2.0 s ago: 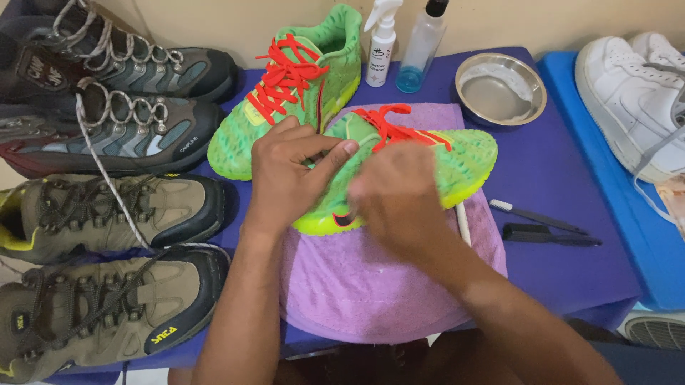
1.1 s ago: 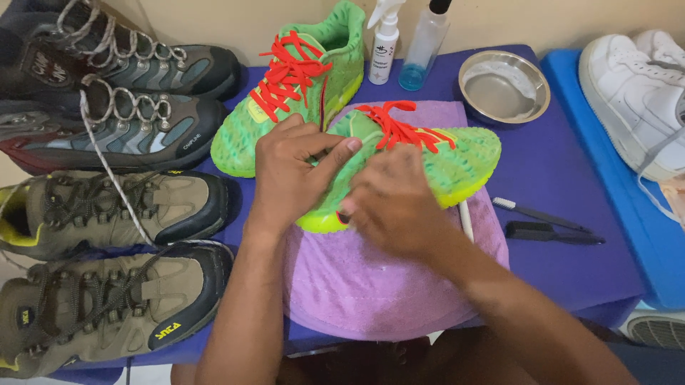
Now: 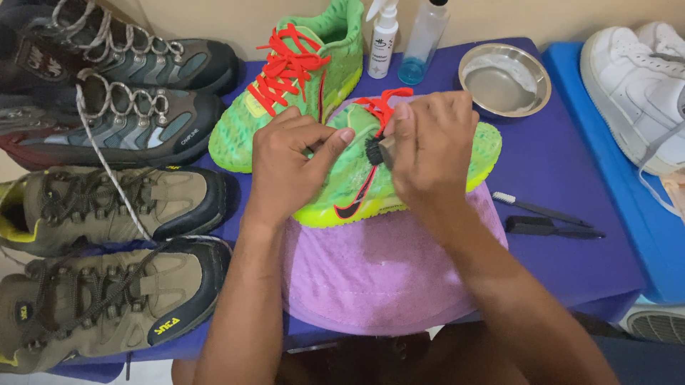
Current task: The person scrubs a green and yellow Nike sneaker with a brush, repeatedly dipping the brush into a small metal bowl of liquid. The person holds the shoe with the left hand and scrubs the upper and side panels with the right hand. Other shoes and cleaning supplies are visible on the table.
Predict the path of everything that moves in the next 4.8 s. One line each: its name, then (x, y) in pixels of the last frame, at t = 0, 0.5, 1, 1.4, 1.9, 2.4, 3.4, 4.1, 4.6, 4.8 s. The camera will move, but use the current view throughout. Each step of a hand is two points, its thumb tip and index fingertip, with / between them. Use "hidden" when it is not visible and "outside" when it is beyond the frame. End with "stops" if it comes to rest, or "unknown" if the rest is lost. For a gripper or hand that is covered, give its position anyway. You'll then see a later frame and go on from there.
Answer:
wooden scrub brush with black bristles: (385, 151) hidden hidden hidden (375, 207) (407, 211) (416, 182) (374, 161) (435, 142) (502, 108)
left hand: (351, 129)/(346, 148) (349, 128)/(343, 147) (351, 128)/(340, 146) (348, 127)/(342, 147) (360, 133)/(341, 155) (362, 132)/(336, 157) (361, 131)/(333, 155) (356, 131)/(330, 161) (353, 131)/(330, 160) (356, 132)/(323, 159)
right hand: (405, 111)/(393, 136) (328, 154)/(347, 168) (327, 221)/(344, 224) (334, 209)/(351, 209) (365, 185)/(382, 201) (392, 197)/(406, 202) (421, 171)/(429, 180) (379, 139)/(387, 148) (499, 120)/(439, 127) (583, 59)/(504, 85)

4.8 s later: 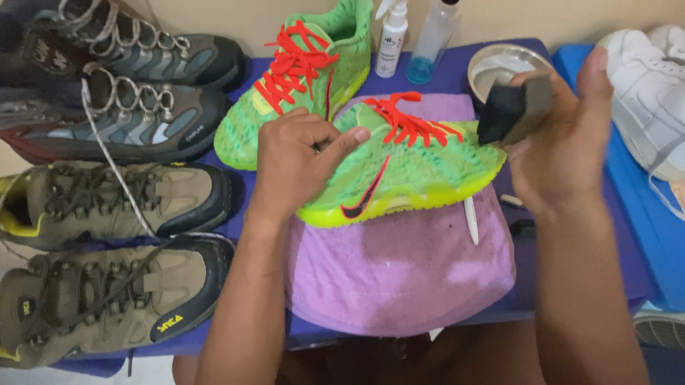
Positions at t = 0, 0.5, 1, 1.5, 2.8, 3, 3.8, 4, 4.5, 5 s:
wooden scrub brush with black bristles: (516, 110) (556, 66) (522, 88) (545, 71) (424, 163) (417, 155) (392, 150) (392, 146) (363, 176) (393, 142)
left hand: (365, 132)/(331, 159) (365, 133)/(336, 157) (364, 133)/(333, 158) (364, 133)/(334, 158) (359, 123)/(351, 144) (312, 116)/(358, 145) (335, 129)/(356, 141) (305, 122)/(362, 136) (286, 114)/(354, 105) (281, 116)/(346, 98)
right hand: (602, 61)/(518, 86) (551, 90)/(559, 55) (528, 95)/(512, 73) (551, 87)/(548, 51) (419, 170)/(426, 143) (403, 159)/(408, 130) (379, 141)/(376, 133) (390, 133)/(385, 126) (331, 175)/(342, 162) (354, 131)/(370, 130)

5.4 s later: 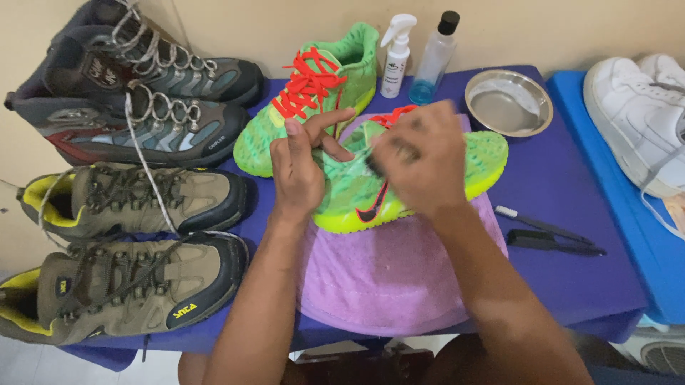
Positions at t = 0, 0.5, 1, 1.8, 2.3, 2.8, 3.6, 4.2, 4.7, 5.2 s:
wooden scrub brush with black bristles: (390, 157) (406, 153) (394, 166) (375, 152) (386, 167) (412, 162) (399, 209) (411, 203) (400, 212) (433, 207)
left hand: (285, 122)/(352, 112) (287, 118)/(352, 104) (286, 117)/(351, 105) (274, 115)/(340, 93) (276, 116)/(344, 94) (282, 117)/(348, 98) (287, 112)/(354, 114) (331, 110)/(358, 137) (338, 112)/(356, 141) (356, 124)/(358, 144)
right hand: (376, 139)/(385, 147) (418, 109)/(419, 140) (395, 136)/(395, 153) (383, 110)/(381, 138) (396, 130)/(399, 151) (425, 128)/(430, 148) (393, 192)/(405, 203) (413, 183)/(424, 201) (397, 192)/(415, 210) (430, 181)/(440, 199)

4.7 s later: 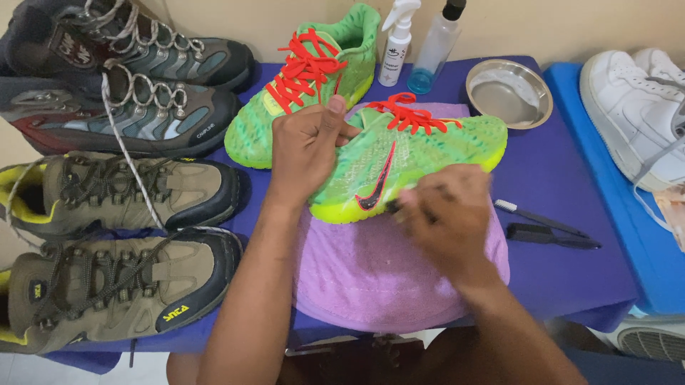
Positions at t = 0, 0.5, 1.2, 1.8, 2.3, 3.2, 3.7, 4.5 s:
wooden scrub brush with black bristles: (402, 205) (436, 201) (489, 159) hidden hidden (379, 145) (392, 128) hidden
left hand: (341, 99)/(358, 131) (359, 112)/(359, 134) (362, 107)/(357, 141) (355, 99)/(357, 134) (356, 103)/(360, 137) (295, 97)/(360, 138) (294, 97)/(358, 140) (298, 103)/(360, 140)
right hand: (400, 185)/(417, 204) (434, 174)/(442, 192) (523, 116)/(504, 147) (344, 209)/(353, 217) (331, 224)/(344, 231) (386, 91)/(389, 123) (405, 71)/(416, 104) (345, 191)/(358, 207)

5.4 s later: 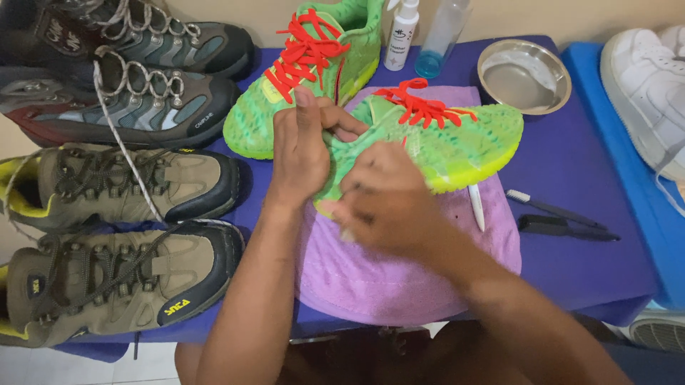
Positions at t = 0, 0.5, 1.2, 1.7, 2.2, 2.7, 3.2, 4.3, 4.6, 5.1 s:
wooden scrub brush with black bristles: hidden hidden (462, 126) (484, 131) (488, 117) (412, 160) hidden hidden hidden (410, 144)
left hand: (298, 90)/(364, 129) (299, 92)/(366, 132) (299, 87)/(361, 129) (304, 90)/(361, 132) (300, 87)/(359, 130) (281, 87)/(359, 124) (265, 84)/(355, 100) (269, 85)/(356, 96) stops
right hand: (326, 196)/(352, 201) (367, 177)/(389, 190) (469, 81)/(469, 117) (485, 89)/(496, 117) (499, 72)/(497, 102) (418, 125)/(422, 146) (297, 184)/(328, 188) (351, 162)/(365, 181) (326, 187)/(350, 201) (422, 99)/(416, 133)

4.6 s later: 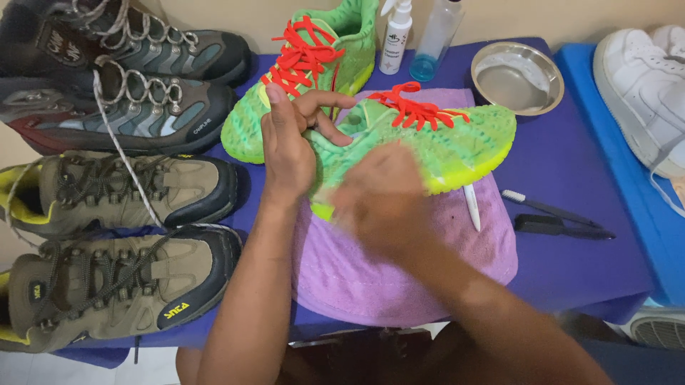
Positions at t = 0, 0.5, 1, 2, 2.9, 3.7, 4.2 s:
wooden scrub brush with black bristles: hidden (407, 147) (433, 151) (450, 167) (490, 148) (438, 196) (455, 185)
left hand: (270, 91)/(353, 102) (272, 92)/(355, 105) (278, 92)/(357, 107) (289, 89)/(355, 118) (309, 87)/(348, 131) (316, 90)/(349, 133) (319, 88)/(354, 131)
right hand: (325, 190)/(349, 203) (417, 104)/(412, 136) (444, 109)/(436, 140) (467, 134)/(459, 157) (525, 114)/(497, 134) (460, 164)/(441, 183) (484, 165)/(456, 168)

